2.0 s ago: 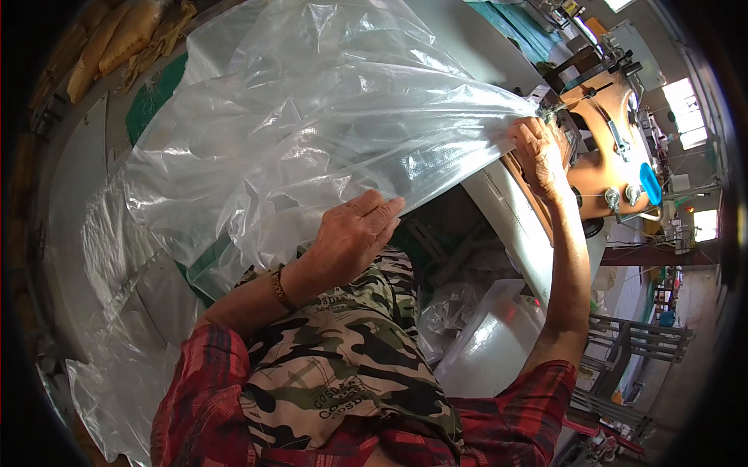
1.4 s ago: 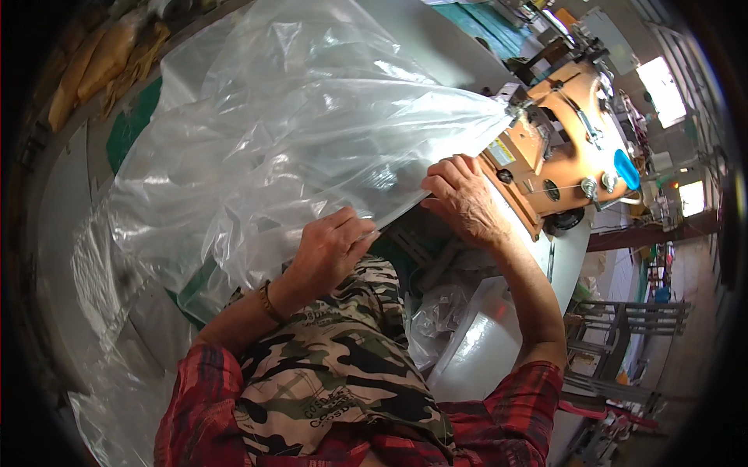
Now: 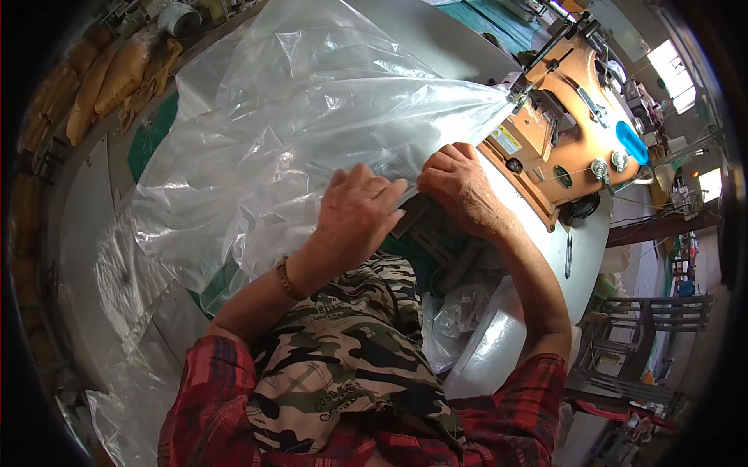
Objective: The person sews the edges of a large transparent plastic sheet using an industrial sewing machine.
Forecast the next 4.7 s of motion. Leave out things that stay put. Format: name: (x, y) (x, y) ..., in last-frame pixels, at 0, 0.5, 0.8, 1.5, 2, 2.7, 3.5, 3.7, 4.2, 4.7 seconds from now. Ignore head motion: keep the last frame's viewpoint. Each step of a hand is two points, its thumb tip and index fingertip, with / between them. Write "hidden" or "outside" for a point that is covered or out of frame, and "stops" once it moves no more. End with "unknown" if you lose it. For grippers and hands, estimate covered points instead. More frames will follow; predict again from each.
large transparent plastic sheet: (298, 142) (304, 127) (299, 120) (293, 117) (294, 118) (320, 107) (353, 103) (354, 104) (358, 96) (348, 102)
left hand: (394, 205)/(405, 185) (388, 205)/(413, 178) (402, 197)/(418, 170) (405, 170)/(420, 154) (397, 182)/(410, 167) (420, 222)/(433, 212) (429, 205)/(439, 199) (435, 196)/(445, 191) (443, 170)/(460, 158) (460, 171)/(465, 161)
right hand: (426, 192)/(427, 186) (450, 156)/(456, 152) (470, 141)/(474, 136) (489, 120)/(488, 114) (487, 119)/(490, 114) (492, 133)/(500, 115) (488, 129)/(498, 111) (489, 130)/(499, 112) (483, 133)/(498, 115) (410, 154)/(416, 145)

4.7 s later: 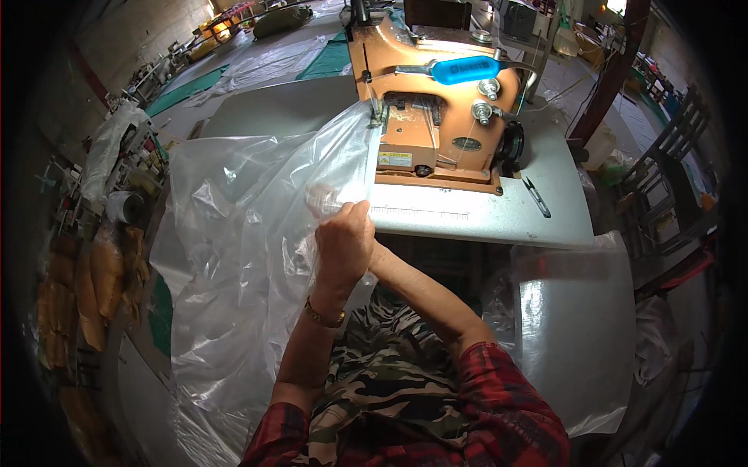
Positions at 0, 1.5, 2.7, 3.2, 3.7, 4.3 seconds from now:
large transparent plastic sheet: (257, 231) (247, 237) (263, 207) (260, 239) (259, 253) (267, 254)
left hand: (368, 220)/(367, 209) (356, 223)/(359, 202) (372, 164)/(372, 153) (329, 306)/(308, 278) (322, 338)/(305, 322) (293, 363)/(283, 353)
right hand: (333, 230)/(334, 218) (368, 150)/(371, 144) (377, 163)/(374, 142) (396, 237)/(402, 215) (367, 249)/(377, 234) (394, 328)/(393, 324)

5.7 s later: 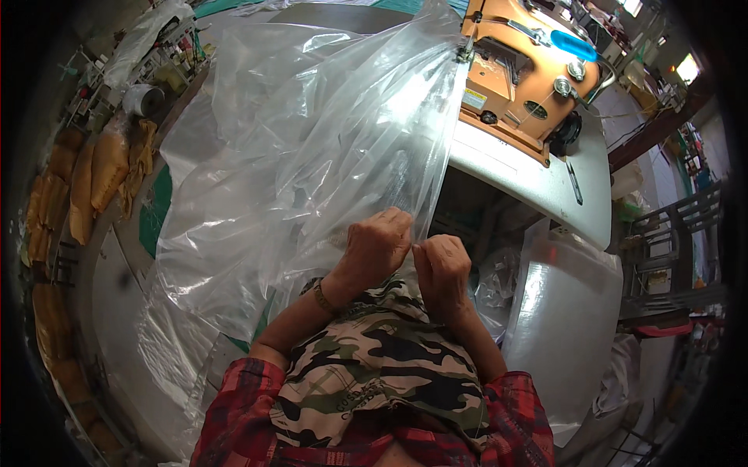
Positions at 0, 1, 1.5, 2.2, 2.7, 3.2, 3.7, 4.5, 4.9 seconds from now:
large transparent plastic sheet: (304, 152) (305, 150) (295, 120) (305, 144) (302, 163) (301, 169) (295, 175) (298, 133) (294, 132)
left hand: (405, 228)/(403, 226) (392, 222)/(389, 228) (381, 197)/(374, 194) (382, 225)/(383, 219) (383, 219)/(383, 218) (384, 219)/(386, 209) (386, 202)/(385, 183) (386, 201)/(394, 182) (390, 194)/(395, 176)
right hand: (416, 249)/(421, 252) (374, 276)/(376, 271) (301, 170)/(306, 143) (370, 239)/(365, 235) (402, 191)/(400, 186) (410, 194)/(405, 188) (409, 195)/(404, 191) (407, 166)/(413, 155) (407, 168)/(417, 153)

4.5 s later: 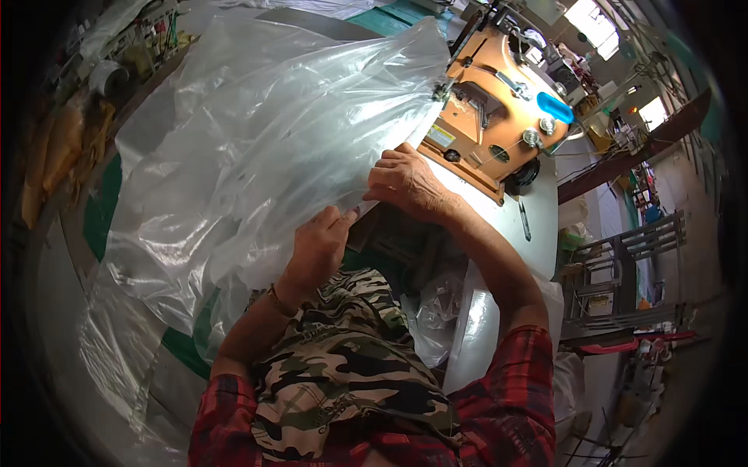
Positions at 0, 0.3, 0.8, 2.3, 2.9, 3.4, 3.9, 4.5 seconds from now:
large transparent plastic sheet: (263, 152) (259, 150) (263, 151) (309, 111) (274, 142) (268, 143) (280, 144) (278, 153)
left hand: (344, 230)/(354, 213) (348, 224)/(356, 207) (340, 228)/(353, 212) (387, 157)/(391, 155) (342, 221)/(340, 195) (272, 247)/(269, 248) (357, 242)/(350, 219) (375, 191)/(378, 192)
right hand: (368, 198)/(375, 188) (367, 200)/(379, 185) (388, 172)/(402, 160) (409, 124)/(399, 136) (395, 171)/(394, 167) (337, 220)/(334, 215) (320, 257)/(324, 249) (391, 200)/(406, 193)

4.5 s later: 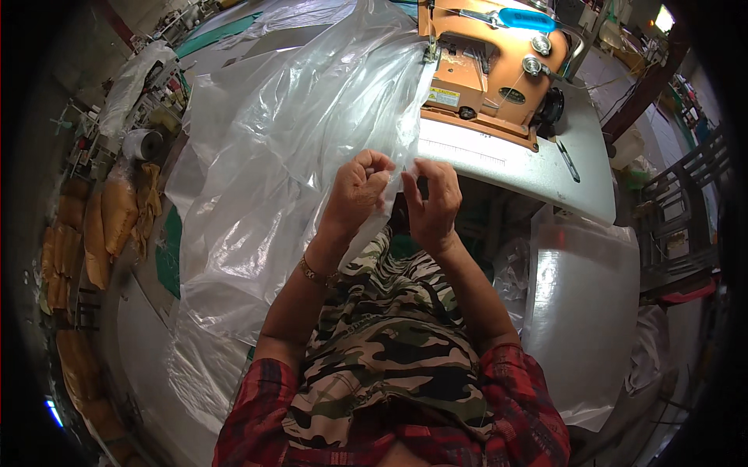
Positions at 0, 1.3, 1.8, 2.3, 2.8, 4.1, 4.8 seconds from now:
large transparent plastic sheet: (286, 163) (275, 136) (296, 134) (290, 168) (291, 169) (286, 183) (299, 159)
left hand: (388, 171)/(393, 171) (351, 134)/(348, 140) (383, 182)/(378, 181) (387, 181)/(384, 188) (393, 191)/(389, 188) (386, 180)/(389, 160) (400, 186)/(406, 175)
right hand: (407, 176)/(417, 164) (414, 139)/(434, 123) (318, 205)/(314, 204) (399, 176)/(391, 167) (402, 182)/(397, 177) (402, 148)/(398, 140) (418, 108)/(421, 96)

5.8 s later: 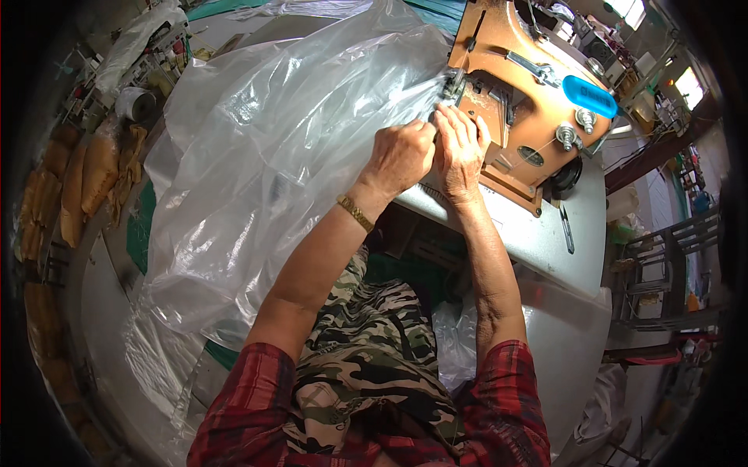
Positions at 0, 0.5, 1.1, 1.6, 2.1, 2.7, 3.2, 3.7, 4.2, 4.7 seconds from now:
large transparent plastic sheet: (278, 158) (282, 146) (287, 145) (281, 146) (282, 142) (290, 136) (291, 140) (282, 142) (271, 149) (284, 146)
left hand: (427, 142)/(426, 138) (423, 142)/(427, 134) (410, 169)/(414, 158) (419, 157)/(424, 146) (424, 147)/(429, 138) (422, 148)/(424, 141) (422, 151)/(422, 141) (422, 152)/(421, 141) (325, 81)/(311, 72) (318, 100)/(304, 96)
right hand: (439, 132)/(437, 112) (439, 134)/(441, 114) (441, 134)/(442, 116) (443, 141)/(444, 119) (440, 140)/(444, 116) (438, 140)/(443, 122) (434, 139)/(443, 117) (430, 137)/(448, 109) (427, 135)/(456, 116) (434, 138)/(457, 120)

